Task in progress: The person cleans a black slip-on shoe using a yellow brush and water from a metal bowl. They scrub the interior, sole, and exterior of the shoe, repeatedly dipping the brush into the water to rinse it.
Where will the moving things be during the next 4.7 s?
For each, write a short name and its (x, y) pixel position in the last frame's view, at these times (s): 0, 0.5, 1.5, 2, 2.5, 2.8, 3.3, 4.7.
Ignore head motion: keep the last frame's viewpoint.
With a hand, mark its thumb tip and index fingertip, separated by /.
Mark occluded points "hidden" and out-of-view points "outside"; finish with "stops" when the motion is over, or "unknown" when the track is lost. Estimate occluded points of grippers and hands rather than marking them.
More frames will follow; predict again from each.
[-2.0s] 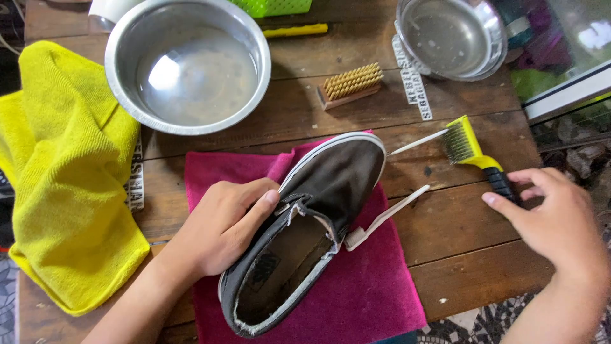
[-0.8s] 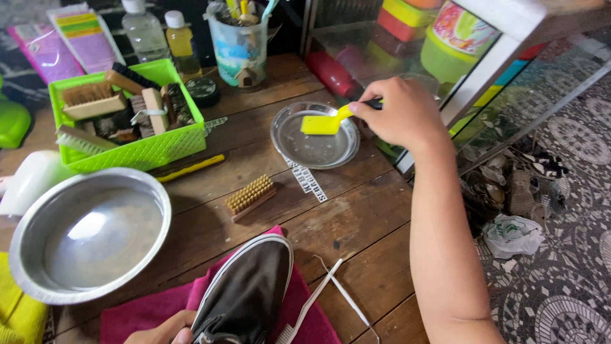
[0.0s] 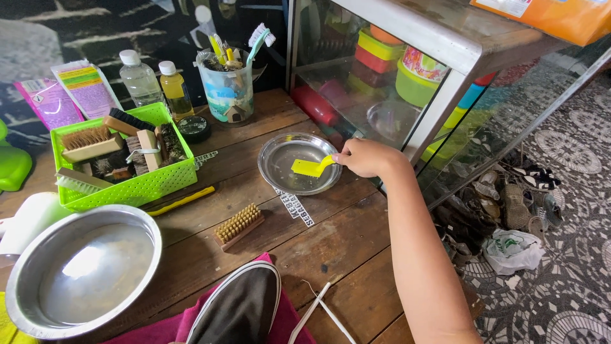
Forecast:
black slip-on shoe: hidden (235, 327) (230, 343) outside outside outside outside outside
yellow brush with black handle: (325, 162) (325, 157) (335, 156) (315, 219) (285, 312) outside outside outside
right hand: (333, 155)/(346, 165) (336, 156)/(345, 158) (343, 156)/(354, 155) unknown

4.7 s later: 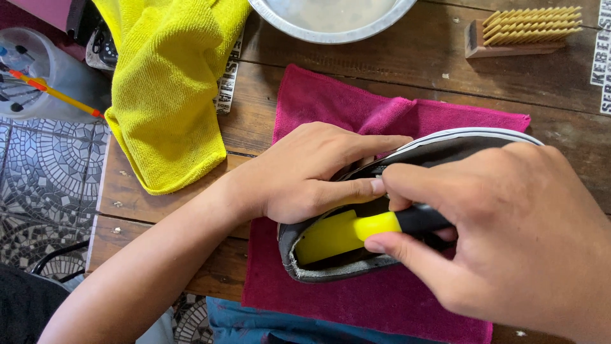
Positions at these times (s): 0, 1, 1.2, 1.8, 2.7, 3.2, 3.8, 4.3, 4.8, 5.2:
black slip-on shoe: (396, 182) (412, 195) (410, 183) (408, 187) (397, 185) (403, 196) (406, 198) (409, 202) (405, 203) (402, 199)
yellow brush with black handle: (374, 226) (441, 233) (365, 239) (373, 234) (365, 235) (395, 237) (418, 230) (428, 237) (397, 239) (389, 237)
left hand: (390, 190)/(416, 141) (362, 209)/(412, 149) (363, 210)/(414, 149) (359, 209)/(412, 148) (359, 210)/(415, 157) (346, 211)/(418, 152) (356, 204)/(419, 117) (354, 211)/(425, 144) stops
right hand: (372, 239)/(409, 213) (421, 248)/(485, 260) (368, 254)/(409, 231) (371, 240)/(397, 228) (361, 248)/(399, 238) (389, 251)/(412, 225) (405, 249)/(455, 240) (421, 262)/(458, 250) (390, 255)/(416, 233) (377, 256)/(414, 228)

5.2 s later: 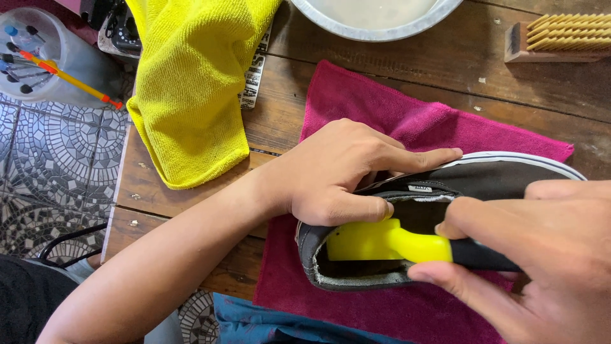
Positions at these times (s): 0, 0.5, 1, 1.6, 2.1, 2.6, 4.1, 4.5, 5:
black slip-on shoe: (439, 210) (442, 217) (444, 217) (442, 215) (443, 217) (442, 217) (450, 220) (438, 211) (426, 197)
yellow brush with black handle: (420, 247) (424, 256) (450, 262) (461, 261) (439, 267) (442, 261) (461, 266) (444, 247) (397, 238)
right hand: (407, 268)/(447, 240) (418, 277)/(452, 254) (438, 285)/(478, 265) (449, 288)/(483, 255) (437, 290)/(469, 264) (434, 282)/(468, 258) (457, 291)/(484, 272) (441, 278)/(442, 216) (396, 262)/(400, 219)

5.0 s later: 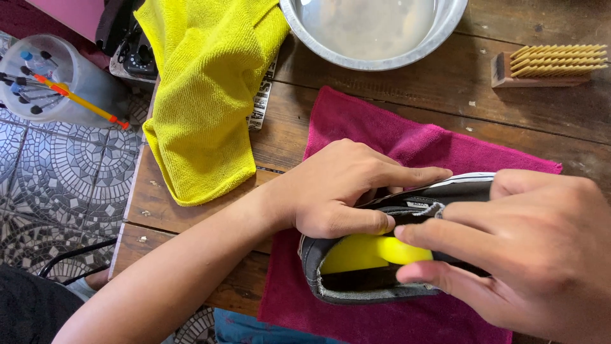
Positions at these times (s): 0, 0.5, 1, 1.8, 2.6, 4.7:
black slip-on shoe: (425, 212) (443, 233) (441, 232) (444, 221) (437, 221) (442, 227)
yellow brush with black handle: (399, 251) (432, 285) (473, 285) (405, 268) (405, 252) (473, 272)
right hand: (399, 274)/(401, 233) (438, 309)/(452, 267) (489, 325)/(479, 269) (415, 296)/(415, 257) (405, 270)/(412, 237) (493, 309)/(476, 253)

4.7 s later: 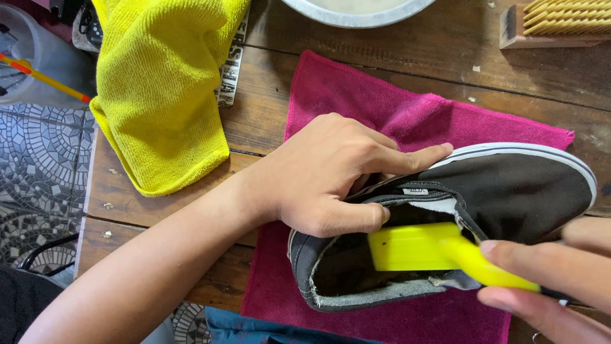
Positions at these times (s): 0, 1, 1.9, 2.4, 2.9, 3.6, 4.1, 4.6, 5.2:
black slip-on shoe: (441, 215) (435, 209) (445, 217) (444, 221) (449, 220) (431, 220) (411, 214) (440, 224) (459, 255)
yellow brush with black handle: (473, 260) (421, 246) hidden hidden (492, 280) (450, 256) (416, 252) (511, 247) outside
left hand: (381, 218)/(454, 152) (374, 221)/(456, 157) (368, 246)/(452, 152) (348, 246)/(446, 156) (356, 242)/(444, 157) (394, 208)/(441, 163) (410, 201)/(445, 164) (414, 187)/(450, 158) (435, 327)/(449, 173)
right hand: (493, 299)/(477, 240) (420, 268)/(428, 228) unknown

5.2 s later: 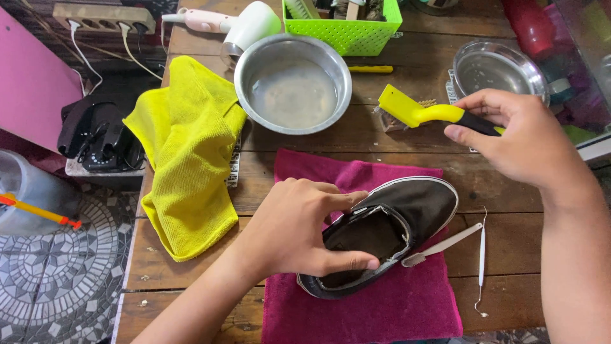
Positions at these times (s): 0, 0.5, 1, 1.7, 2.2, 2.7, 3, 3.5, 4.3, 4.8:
black slip-on shoe: (382, 231) (381, 236) (372, 214) (391, 197) (407, 199) (495, 209) (485, 210) (539, 221) (400, 223) (379, 192)
yellow brush with black handle: (439, 113) (473, 55) (508, 159) (515, 180) (505, 186) (497, 185) (496, 192) (501, 196) (506, 186) (500, 185)
left hand: (378, 266)/(368, 195) (352, 222)/(358, 214) (349, 195)/(346, 194) (381, 250)/(354, 232) (453, 229)/(430, 177) (440, 208)/(385, 214) (429, 208)/(408, 207) (478, 238)/(468, 201) (393, 234)/(363, 213) (357, 183)/(299, 187)
right hand: (448, 132)/(452, 110) (496, 58)/(470, 77) (538, 175)/(522, 166) (531, 204)/(525, 197) (518, 208)/(520, 196) (511, 207)/(511, 196) (508, 211)/(507, 199) (505, 209)/(508, 198) (516, 207)/(522, 196) (509, 206)/(517, 195)

